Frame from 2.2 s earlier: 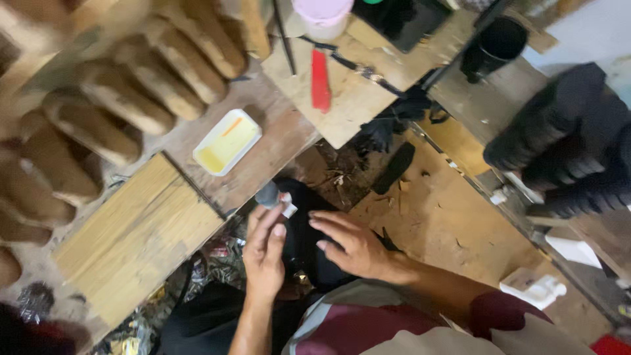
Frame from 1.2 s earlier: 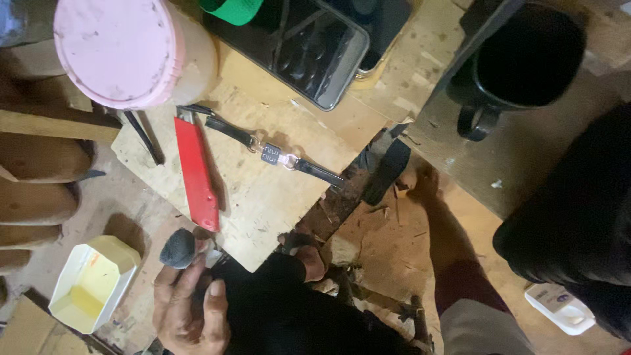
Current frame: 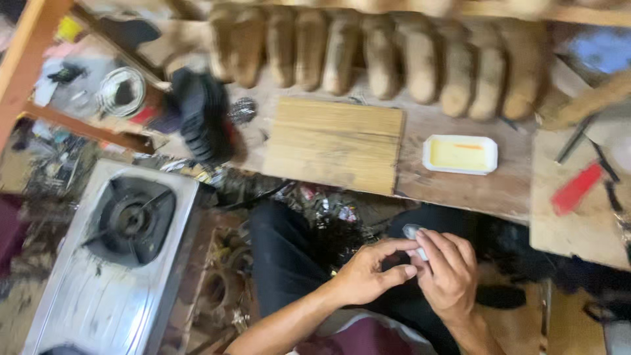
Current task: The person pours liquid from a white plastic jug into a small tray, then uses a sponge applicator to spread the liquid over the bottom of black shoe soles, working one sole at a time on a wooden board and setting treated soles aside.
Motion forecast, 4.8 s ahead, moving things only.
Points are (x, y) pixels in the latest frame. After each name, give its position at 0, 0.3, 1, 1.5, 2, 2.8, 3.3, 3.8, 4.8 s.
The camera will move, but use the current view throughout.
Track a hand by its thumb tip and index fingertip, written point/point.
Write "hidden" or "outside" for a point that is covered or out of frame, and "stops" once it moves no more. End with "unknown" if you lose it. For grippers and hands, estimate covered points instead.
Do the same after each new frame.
sponge applicator with white handle: (415, 242) (404, 218) (423, 210) (476, 169) (458, 156) (461, 156) (406, 143) (359, 145) (393, 110)
black shoe sole: (202, 113) (202, 113) (288, 116) (347, 157) (352, 160) (352, 159) (354, 160) (351, 156) (356, 155)
left hand: (412, 271)/(418, 245) (251, 151)/(239, 131) (261, 170)/(261, 160) (318, 202)/(314, 170) (313, 206)/(318, 176) (314, 206)/(314, 164) (319, 212)/(317, 171) (317, 205)/(317, 167) (317, 205)/(317, 166)
right hand: (416, 252)/(420, 233) (418, 215)/(416, 207) (426, 217)/(431, 206) (470, 174)/(487, 165) (456, 161)/(464, 153) (460, 160)/(468, 149) (399, 147)/(407, 139) (366, 139)/(367, 131) (392, 109)/(396, 103)

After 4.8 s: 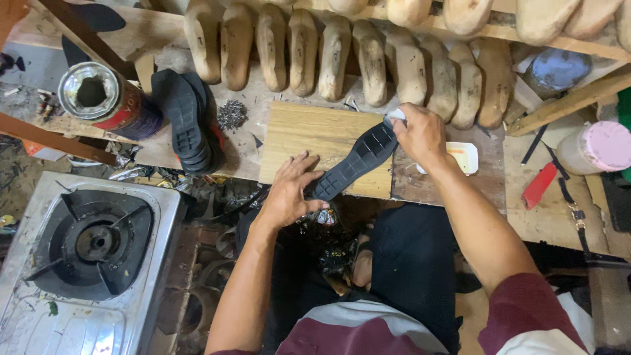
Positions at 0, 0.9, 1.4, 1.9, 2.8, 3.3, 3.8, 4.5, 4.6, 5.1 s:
sponge applicator with white handle: (394, 117) (393, 142) (377, 125) (336, 162) (336, 182) (361, 183) (357, 178) (360, 154) (345, 175) (362, 130)
black shoe sole: (357, 160) (362, 156) (363, 152) (366, 145) (366, 146) (366, 148) (367, 150) (357, 160) (356, 163) (352, 166)
left hand: (325, 210)/(322, 172) (339, 205)/(329, 169) (337, 198)/(330, 166) (338, 193)/(324, 150) (332, 165)/(333, 124) (338, 168)/(338, 124) (340, 172)/(338, 129) (348, 201)/(333, 158) (346, 206)/(329, 167) (315, 200)/(308, 181)
right hand: (394, 117)/(397, 111) (390, 144)/(394, 135) (375, 130)/(378, 126) (340, 162)/(339, 156) (345, 187)/(337, 178) (369, 186)/(361, 185) (366, 177)/(361, 171) (361, 158)/(363, 148) (350, 174)/(348, 163) (361, 135)/(360, 128)

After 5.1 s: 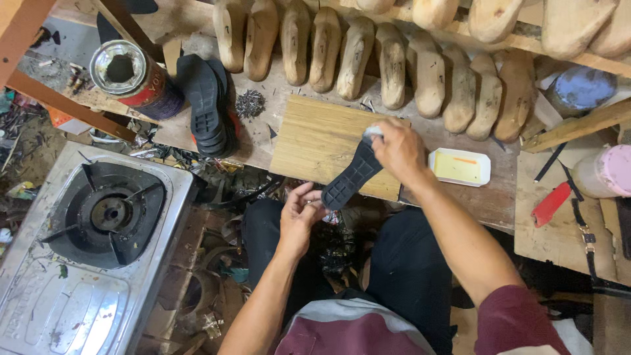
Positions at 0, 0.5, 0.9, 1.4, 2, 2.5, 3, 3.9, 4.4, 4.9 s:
sponge applicator with white handle: (373, 133) (382, 158) (374, 193) (411, 243) (473, 297) outside outside (482, 321) (468, 289) (484, 277)
black shoe sole: (359, 168) (363, 169) (364, 174) (375, 204) (420, 280) (466, 353) outside (467, 324) stops
black shoe sole: (201, 99) (201, 99) (201, 99) (201, 99) (201, 99) (201, 99) (201, 99) (201, 99) (211, 102) (243, 115)
left hand: (319, 197)/(314, 178) (327, 202)/(325, 186) (332, 214)/(331, 196) (361, 260)/(357, 228) (403, 340)/(415, 314) outside/(426, 343) (405, 345)/(412, 334) (397, 278)/(399, 265) (236, 132)/(217, 120) (249, 148)/(242, 142)
right hand: (372, 138)/(371, 131) (391, 159)/(386, 153) (375, 198)/(376, 190) (426, 257)/(424, 245) (441, 344)/(481, 310) outside outside (444, 329)/(448, 329) (457, 276)/(461, 276) (482, 274)/(496, 267)

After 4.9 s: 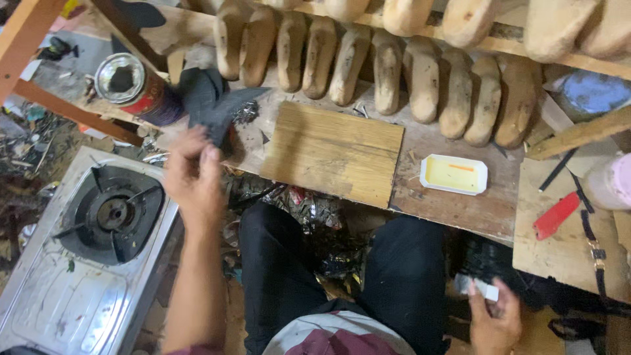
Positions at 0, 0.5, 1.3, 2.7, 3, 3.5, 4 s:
sponge applicator with white handle: (475, 287) (482, 217) (460, 181) (366, 130) (350, 139) (385, 121) (363, 160)
black shoe sole: (222, 116) (358, 169) (348, 169) (344, 166) (342, 167) (350, 162) (347, 163)
left hand: (214, 148)/(208, 143) (322, 211)/(323, 184) (315, 215)/(312, 187) (313, 206)/(308, 170) stops
right hand: (473, 284)/(490, 277) (482, 223)/(488, 213) (456, 181)/(465, 176) (366, 134)/(365, 128) (353, 139)/(350, 133) (383, 119)/(385, 113) (362, 161)/(362, 155)

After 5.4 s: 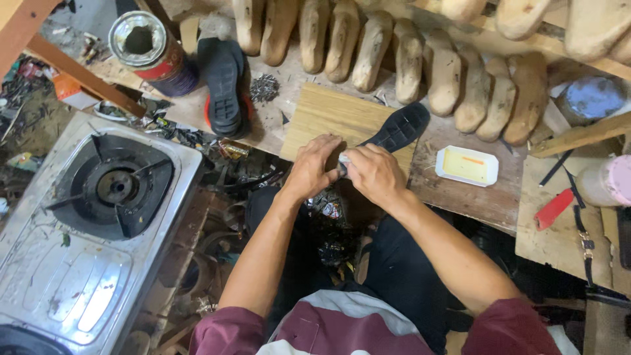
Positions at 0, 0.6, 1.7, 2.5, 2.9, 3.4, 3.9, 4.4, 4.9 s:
sponge applicator with white handle: (344, 161) (353, 175) (356, 149) (401, 135) (387, 152) (375, 193) (413, 201) (448, 231) outside
black shoe sole: (386, 138) (384, 139) (385, 138) (384, 141) (386, 143) (385, 152) (392, 170) (413, 218) outside
left hand: (343, 173)/(344, 133) (340, 163)/(340, 128) (338, 164)/(339, 128) (336, 165)/(339, 131) (335, 167)/(340, 134) (345, 177)/(346, 143) (377, 219)/(366, 188) (372, 243)/(370, 223) (346, 301)/(350, 286)
right hand: (349, 164)/(347, 155) (377, 187)/(361, 180) (358, 150)/(361, 144) (400, 142)/(401, 136) (390, 155)/(388, 149) (374, 196)/(381, 179) (406, 226)/(423, 204) (423, 274)/(461, 239) outside

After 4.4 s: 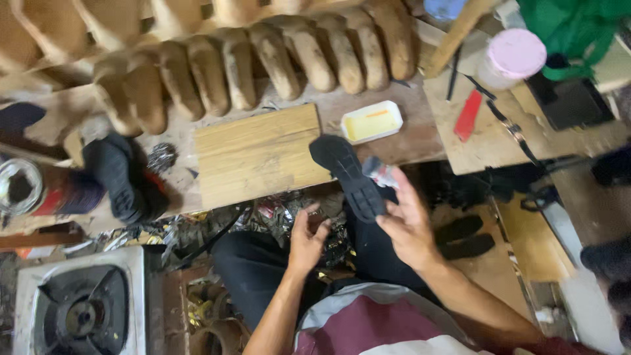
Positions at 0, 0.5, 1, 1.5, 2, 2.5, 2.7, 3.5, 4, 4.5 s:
sponge applicator with white handle: (380, 172) (494, 293) (517, 310) (453, 305) (448, 252) (445, 201) (436, 188) (372, 107) (372, 108) (362, 99)
black shoe sole: (349, 177) (470, 274) (506, 300) (480, 270) stops
black shoe sole: (116, 177) hidden hidden hidden (122, 163) (102, 150) (184, 124) (280, 143) (277, 148) (278, 148)
left hand: (331, 219)/(321, 202) (346, 281)/(345, 265) (347, 289)/(345, 272) (336, 276)/(337, 261) (172, 181)/(146, 167) (90, 175)/(80, 170) (175, 186)/(166, 179) (263, 198)/(250, 178) (258, 203)/(244, 183) (261, 205)/(247, 179)
right hand: (380, 222)/(394, 172) (477, 319)/(506, 293) (506, 306)/(538, 310) (446, 305)/(453, 294) (447, 231)/(450, 234) (442, 196)/(447, 192) (435, 191)/(449, 170) (372, 110)/(375, 97) (373, 113)/(376, 104) (361, 104)/(365, 91)

